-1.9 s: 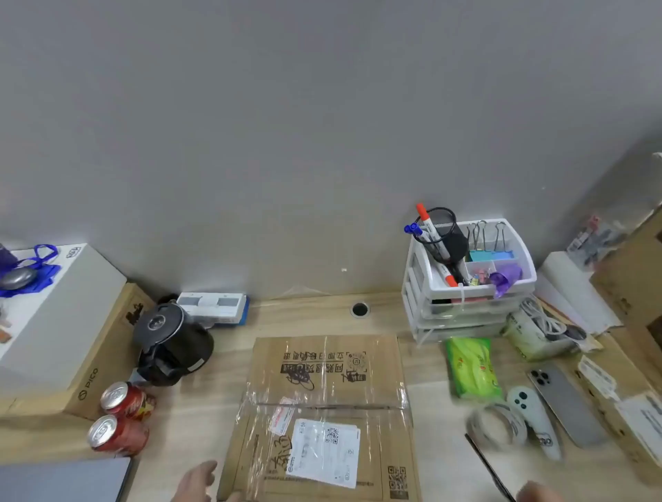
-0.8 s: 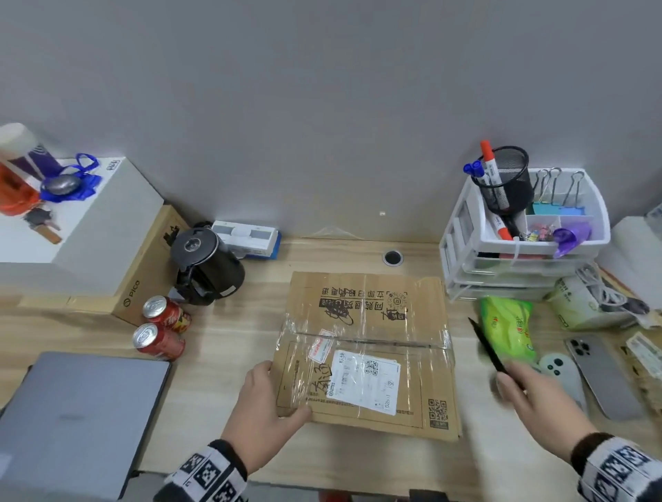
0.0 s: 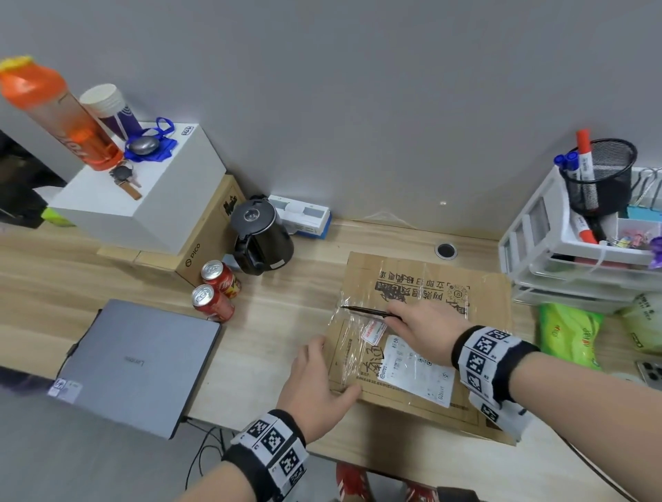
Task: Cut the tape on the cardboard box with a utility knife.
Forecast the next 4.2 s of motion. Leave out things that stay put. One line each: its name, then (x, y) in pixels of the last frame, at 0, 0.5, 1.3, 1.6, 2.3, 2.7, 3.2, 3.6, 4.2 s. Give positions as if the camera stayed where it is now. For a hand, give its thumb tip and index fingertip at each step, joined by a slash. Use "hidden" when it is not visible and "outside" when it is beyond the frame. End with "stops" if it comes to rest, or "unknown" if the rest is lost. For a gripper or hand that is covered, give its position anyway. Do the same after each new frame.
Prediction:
black utility knife: (370, 312) (385, 320) (482, 341) (517, 350) (610, 361) (578, 360) (580, 368) (568, 375) (549, 377)
left hand: (360, 382)/(328, 335) (357, 378)/(324, 335) (358, 375)/(343, 325) (357, 376)/(343, 326) (416, 381)/(407, 326) (464, 430)/(477, 329) (468, 429)/(476, 338) (472, 432)/(470, 347) (472, 430)/(467, 343)
right hand: (386, 316)/(391, 319) (409, 323)/(411, 325) (508, 347)/(505, 343) (546, 357)/(563, 364) (633, 385)/(650, 403) (598, 387)/(615, 408) (614, 390)/(603, 411) (593, 398)/(601, 420) (577, 400)/(580, 423)

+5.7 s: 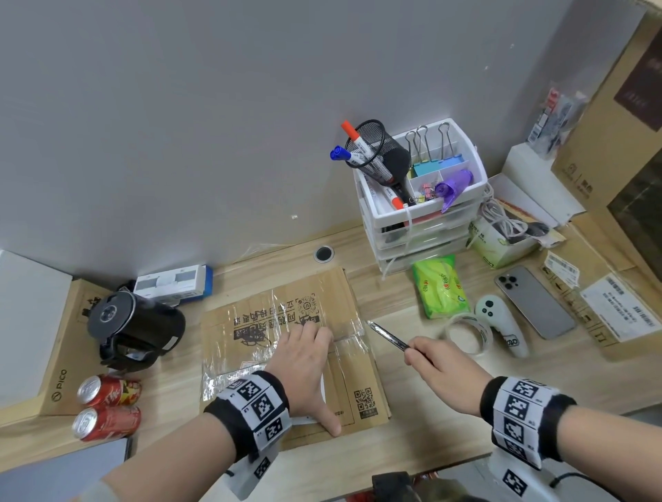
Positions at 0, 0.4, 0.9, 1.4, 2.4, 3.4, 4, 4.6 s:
brown cardboard shipping box: (292, 357) (292, 357) (292, 357) (292, 357) (287, 367) (246, 379) (284, 398) (290, 372)
black utility knife: (390, 336) (407, 359) (429, 374) (418, 367) hidden hidden (403, 369) (403, 369)
left hand: (345, 434)/(327, 348) (344, 432)/(327, 348) (346, 424)/(333, 331) (324, 349)/(324, 331) (311, 340)/(303, 296) (235, 368)/(197, 384) (244, 358)/(211, 308) (242, 356)/(197, 332)
right hand: (405, 349)/(415, 368) (430, 375)/(438, 395) (446, 381)/(450, 396) (443, 388)/(428, 372) (353, 413)/(342, 339) (290, 417)/(302, 357) (344, 354)/(319, 323) (440, 362)/(432, 361)

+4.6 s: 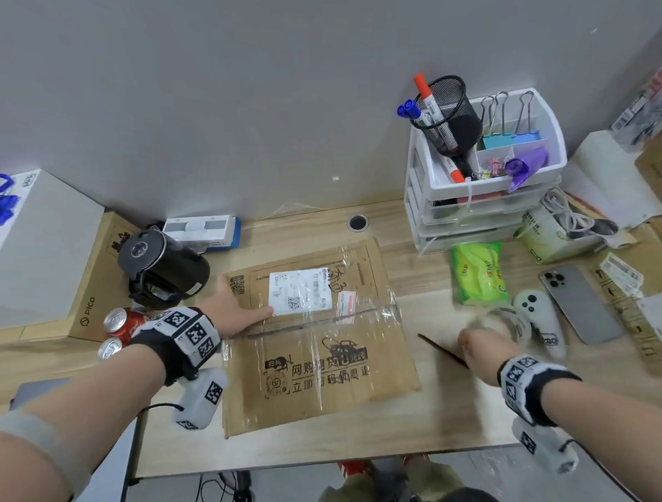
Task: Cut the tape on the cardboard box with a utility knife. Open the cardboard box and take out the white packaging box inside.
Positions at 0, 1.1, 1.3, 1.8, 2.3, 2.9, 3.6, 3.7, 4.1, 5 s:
brown cardboard shipping box: (316, 333) (317, 335) (317, 336) (317, 337) (319, 338) (319, 339) (325, 340) (330, 342) (322, 346) (312, 354)
black utility knife: (443, 350) (410, 300) (412, 298) (416, 303) (421, 314) (448, 337) (432, 356) (436, 358) hidden hidden
left hand: (273, 310)/(228, 280) (316, 327)/(277, 266) (316, 327)/(278, 265) (317, 325)/(277, 273) (318, 321)/(277, 270) (319, 321)/(278, 276) (323, 322)/(288, 275) (324, 325)/(293, 271) (325, 328)/(297, 267) (286, 312)/(276, 299)
right hand: (472, 348)/(462, 346) (433, 321)/(429, 333) (432, 319)/(429, 331) (435, 323)/(432, 336) (441, 336)/(439, 350) (471, 362)/(471, 378) (448, 366)/(444, 368) (449, 370)/(445, 367) (377, 343)/(362, 327) (353, 397)/(345, 330)

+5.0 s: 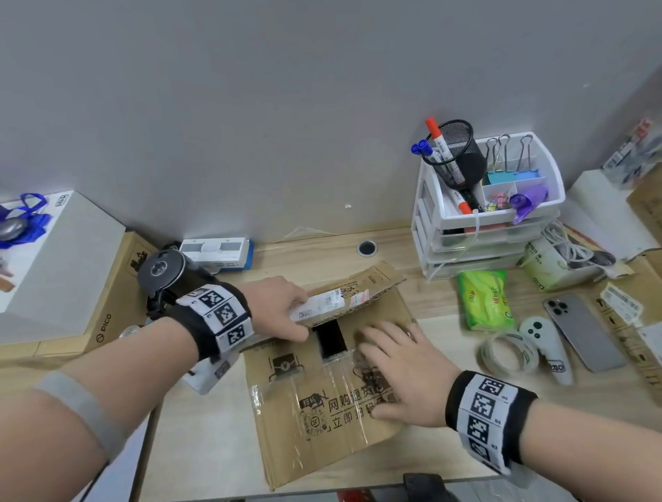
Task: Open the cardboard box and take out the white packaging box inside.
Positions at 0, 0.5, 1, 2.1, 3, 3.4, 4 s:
brown cardboard shipping box: (333, 373) (318, 351) (339, 359) (352, 389) (359, 376) (339, 392) (342, 387)
left hand: (308, 332)/(298, 319) (241, 274)/(233, 268) (279, 333)/(254, 347) (285, 328)/(281, 309) (273, 388)/(242, 418) (248, 390)/(244, 378) (313, 351)/(297, 367)
right hand: (373, 417)/(362, 351) (409, 377)/(387, 339) (435, 394)/(427, 346) (319, 402)/(358, 400) (422, 336)/(419, 271) (404, 380)/(407, 353) (337, 351)/(351, 347)

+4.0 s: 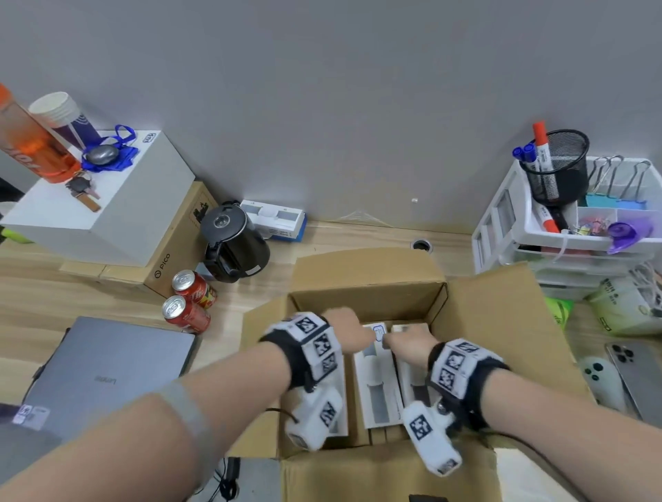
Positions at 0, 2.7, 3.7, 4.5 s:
set of white packaging boxes: (376, 378) (354, 361) (350, 369) (353, 169)
left hand: (367, 334)/(349, 346) (354, 352)/(347, 351) (331, 319)/(336, 319) (316, 149)/(325, 165)
right hand: (387, 340)/(399, 340) (342, 368)/(346, 366) (346, 375)/(339, 358) (385, 151)/(387, 156)

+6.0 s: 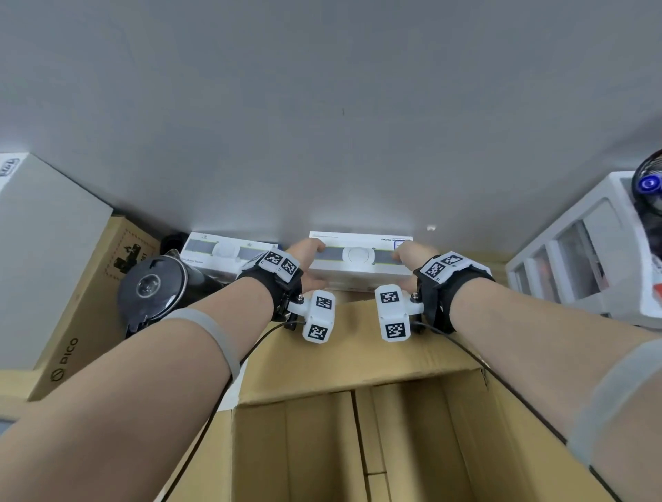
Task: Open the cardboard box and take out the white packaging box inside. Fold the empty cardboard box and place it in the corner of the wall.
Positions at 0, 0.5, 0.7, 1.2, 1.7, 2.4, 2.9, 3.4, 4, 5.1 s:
brown cardboard shipping box: (372, 424) (372, 424) (372, 424) (372, 424) (372, 438) (371, 440) (371, 407) (363, 377) (347, 390) (337, 432)
set of white packaging boxes: (359, 260) (360, 273) stops
left hand: (328, 251)/(319, 257) (269, 257)/(262, 268) (218, 300)/(214, 313) outside/(180, 472) outside outside outside outside unknown

